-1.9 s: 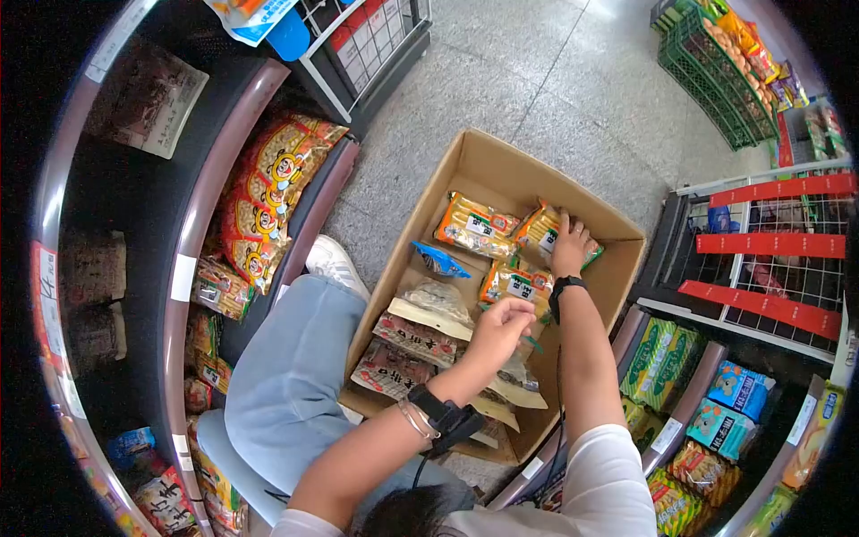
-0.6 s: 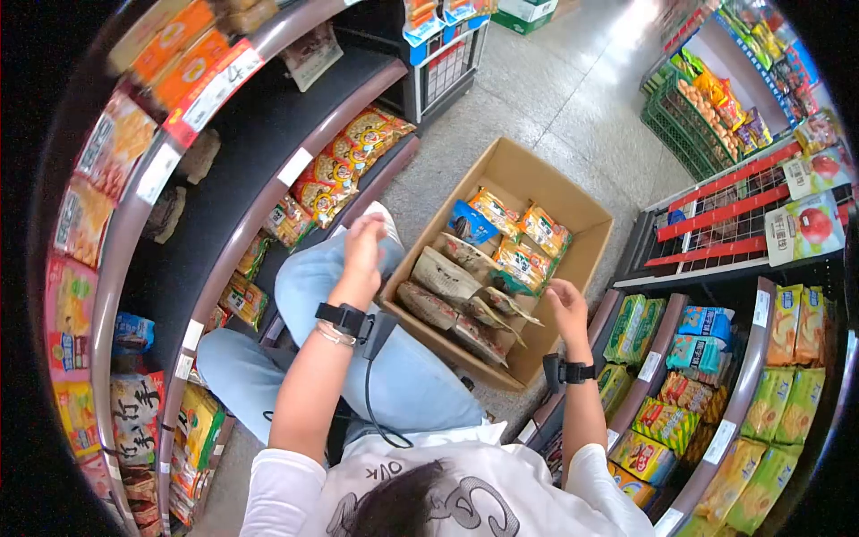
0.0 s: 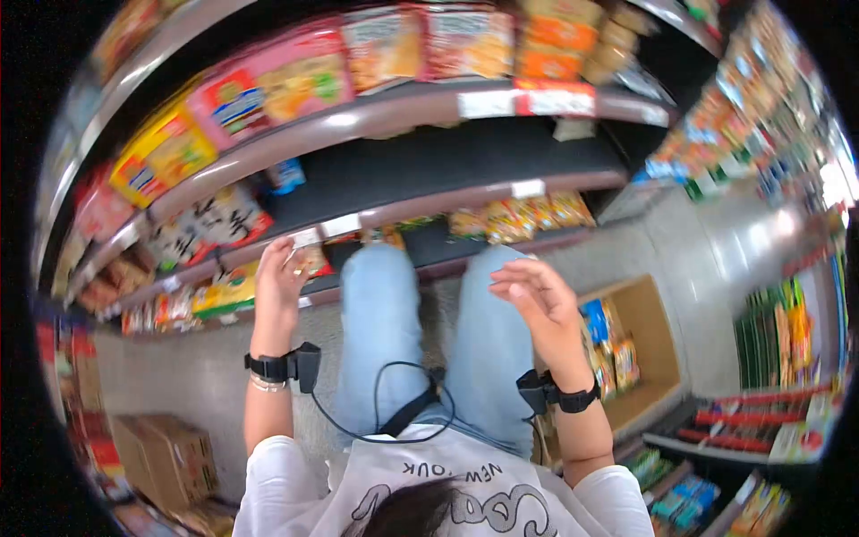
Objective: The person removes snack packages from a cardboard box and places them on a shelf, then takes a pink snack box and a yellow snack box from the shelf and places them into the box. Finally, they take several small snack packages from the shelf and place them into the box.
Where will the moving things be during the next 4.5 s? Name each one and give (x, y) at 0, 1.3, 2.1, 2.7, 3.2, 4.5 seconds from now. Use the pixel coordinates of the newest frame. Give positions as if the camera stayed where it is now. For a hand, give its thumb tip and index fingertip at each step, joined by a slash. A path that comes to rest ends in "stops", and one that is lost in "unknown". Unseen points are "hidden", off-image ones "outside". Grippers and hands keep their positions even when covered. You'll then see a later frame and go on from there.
open brown cardboard box: (150, 454) (150, 454) (142, 459) (144, 458) (144, 446) (224, 381)
left hand: (284, 251)/(285, 240) (194, 410)/(189, 410) (150, 441)/(140, 443) (152, 441)/(138, 443) (151, 430)/(150, 428) (267, 392)/(270, 392)
right hand: (512, 291)/(507, 266) (232, 355)/(233, 351) (222, 348)/(223, 345) (217, 364)/(217, 357) (221, 367)/(222, 359) (259, 313)/(262, 304)

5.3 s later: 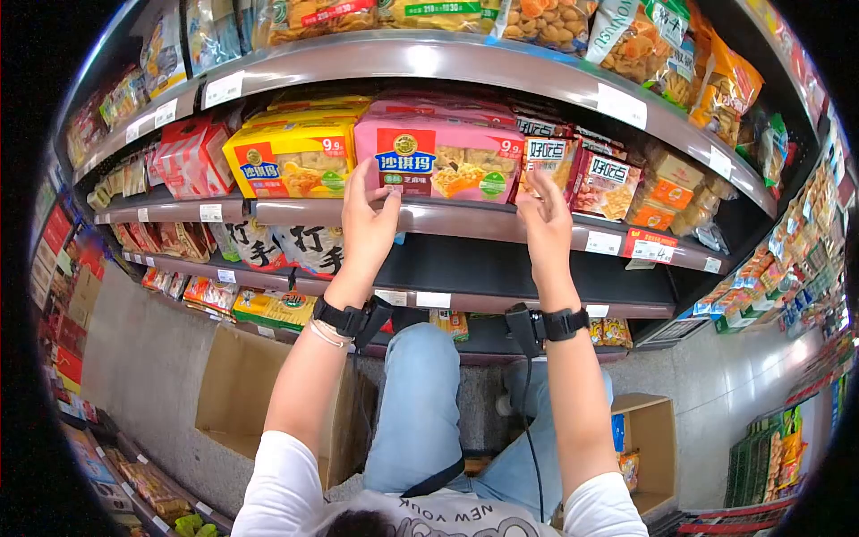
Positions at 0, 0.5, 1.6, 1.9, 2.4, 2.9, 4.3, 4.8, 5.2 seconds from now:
pink sachima snack pack: (440, 161) (441, 162) (437, 157) (438, 161) (446, 237) (448, 361) (451, 328) (421, 347) (419, 358)
left hand: (395, 192)/(371, 159) (395, 171)/(372, 128) (375, 184)/(332, 154) (378, 187)/(348, 162) (365, 238)/(338, 197) (391, 339)/(381, 319) (486, 378)/(449, 324) (372, 356)/(374, 332) (346, 359)/(362, 341)
right hand: (520, 197)/(537, 173) (505, 168)/(528, 136) (500, 191)/(525, 160) (501, 191)/(527, 155) (533, 241)/(555, 207) (517, 352)/(524, 327) (456, 394)/(480, 342) (490, 338)/(508, 310) (486, 337)/(482, 319)

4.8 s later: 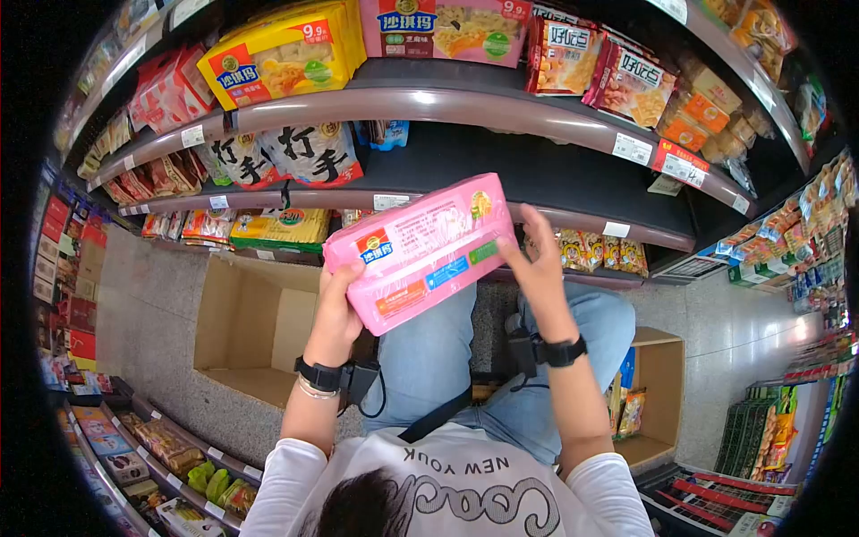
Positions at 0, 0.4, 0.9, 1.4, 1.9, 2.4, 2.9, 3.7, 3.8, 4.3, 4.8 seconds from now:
pink sachima snack pack: (420, 252) (418, 265) (313, 278) (243, 334) (287, 327) (341, 344) (358, 341) (361, 343) (361, 344) (334, 353) (334, 353)
left hand: (359, 263)/(364, 236) (330, 269)/(351, 248) (239, 292)/(256, 274) (227, 311)/(248, 309) (279, 322)/(285, 315) (324, 349)/(321, 349) (344, 342)/(341, 341) (345, 339)/(347, 338) (341, 335)/(342, 333) (301, 289)/(302, 299) (420, 139)/(419, 113)
right hand: (502, 242)/(524, 211) (498, 241)/(493, 221) (355, 286)/(359, 220) (257, 336)/(235, 320) (266, 311)/(264, 293) (264, 278)/(266, 276) (257, 248)/(260, 250) (269, 248)/(271, 251) (270, 249)/(271, 251) (313, 224)/(310, 221) (499, 107)/(514, 78)

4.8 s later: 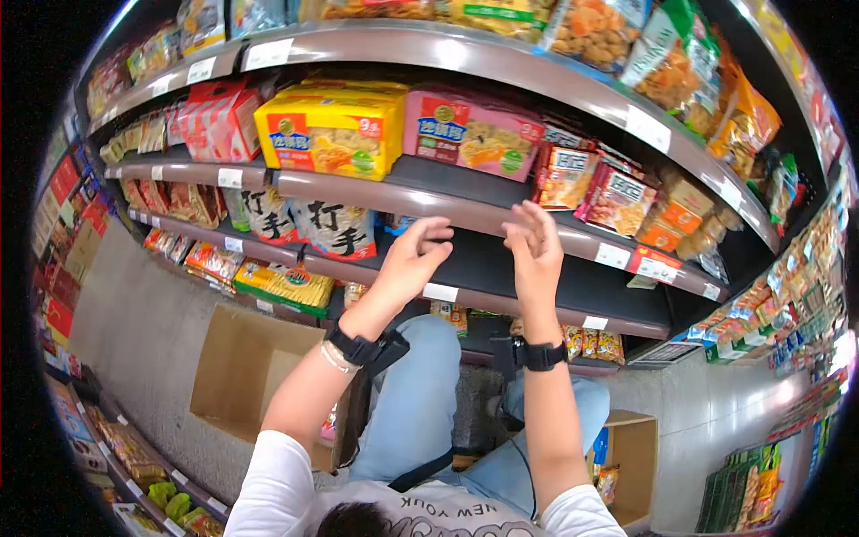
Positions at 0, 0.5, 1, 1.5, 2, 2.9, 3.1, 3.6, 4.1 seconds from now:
red and white biscuit packet: (565, 177) (564, 175) (557, 172) (522, 280) (498, 342) (480, 328) (482, 337) (407, 317) (247, 341)
left hand: (447, 245)/(447, 222) (554, 191)/(536, 163) (554, 181)/(533, 161) (504, 272)/(503, 263) (475, 326)/(479, 320) (470, 330)/(471, 315) (464, 336)/(469, 321) (373, 322)/(371, 298) (210, 323)/(242, 326)
right hand: (512, 228)/(525, 204) (550, 226)/(567, 196) (568, 232)/(584, 208) (558, 285)/(562, 263) (529, 349)/(530, 329) (528, 337)/(536, 321) (517, 341)/(522, 320) (429, 337)/(439, 295) (267, 348)/(251, 344)

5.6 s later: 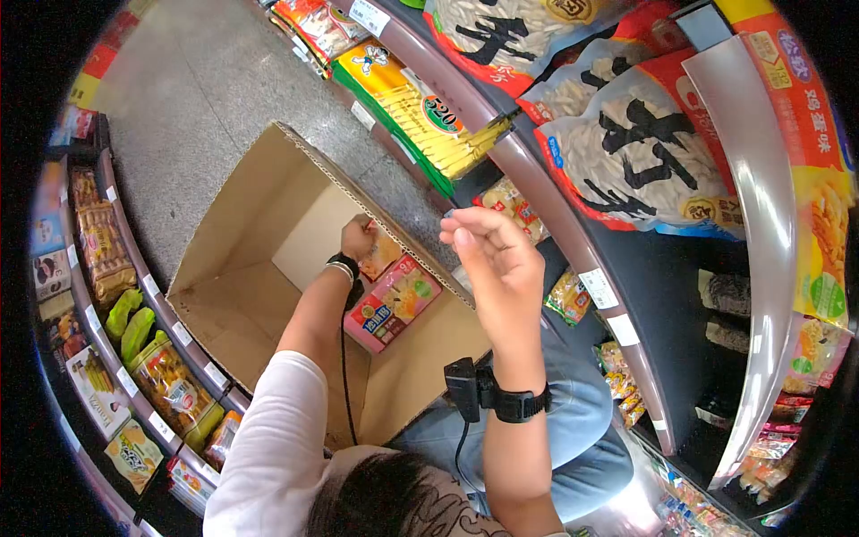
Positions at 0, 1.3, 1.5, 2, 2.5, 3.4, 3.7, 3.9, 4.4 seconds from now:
maroon and white biscuit packet: (776, 443) (776, 443) (776, 443) (776, 443) (770, 448) (653, 495) (638, 499) (638, 501) (651, 491)
left hand: (376, 228)/(372, 216) (457, 334)/(459, 304) (650, 466)/(665, 445) (749, 482)/(767, 464) (762, 460)/(774, 450) (660, 494)/(660, 480) (646, 494)/(645, 481) (646, 493)/(647, 478) (635, 511)/(653, 480)
right hand: (458, 231)/(456, 217) (594, 458)/(602, 442) (672, 501)/(683, 490) (746, 490)/(755, 484) (753, 469)/(764, 460) (654, 507)/(660, 498) (641, 512)/(649, 497) (640, 519)/(652, 497) (631, 501)/(647, 492)

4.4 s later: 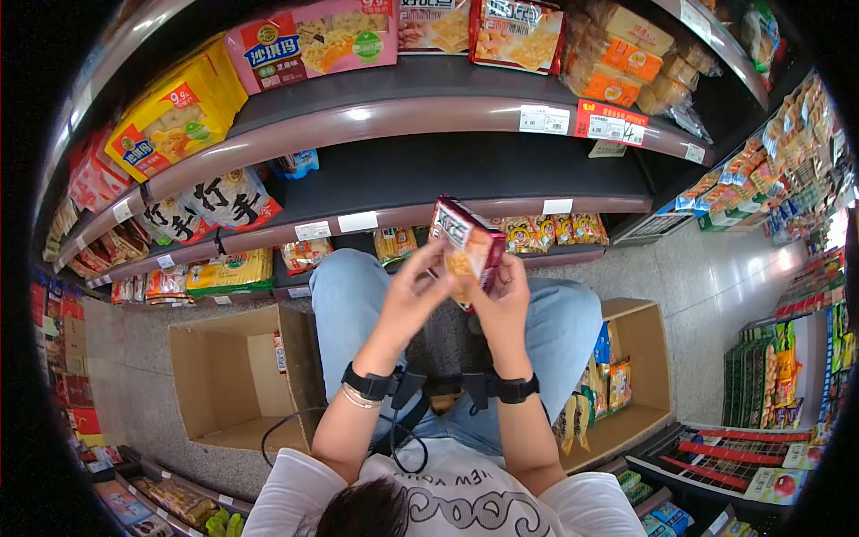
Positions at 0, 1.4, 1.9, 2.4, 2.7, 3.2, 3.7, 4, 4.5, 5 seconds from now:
maroon and white biscuit packet: (466, 248) (202, 301) (131, 374) (210, 378) (230, 373) (252, 375) (257, 375) (255, 373) (262, 377) (234, 370)
left hand: (455, 279)/(442, 243) (218, 291)/(223, 256) (184, 364)/(197, 351) (243, 388)/(238, 387) (269, 386)/(268, 388) (291, 402)/(288, 405) (296, 402)/(293, 402) (293, 401)/(288, 398) (300, 399)/(297, 399) (276, 381)/(276, 385)
right hand: (464, 278)/(487, 253) (261, 314)/(248, 275) (209, 350)/(191, 359) (212, 344)/(205, 343) (212, 342)/(205, 339) (204, 324)/(201, 319) (209, 324)/(206, 318) (210, 323)/(207, 317) (212, 323)/(209, 317) (224, 349)/(223, 347)

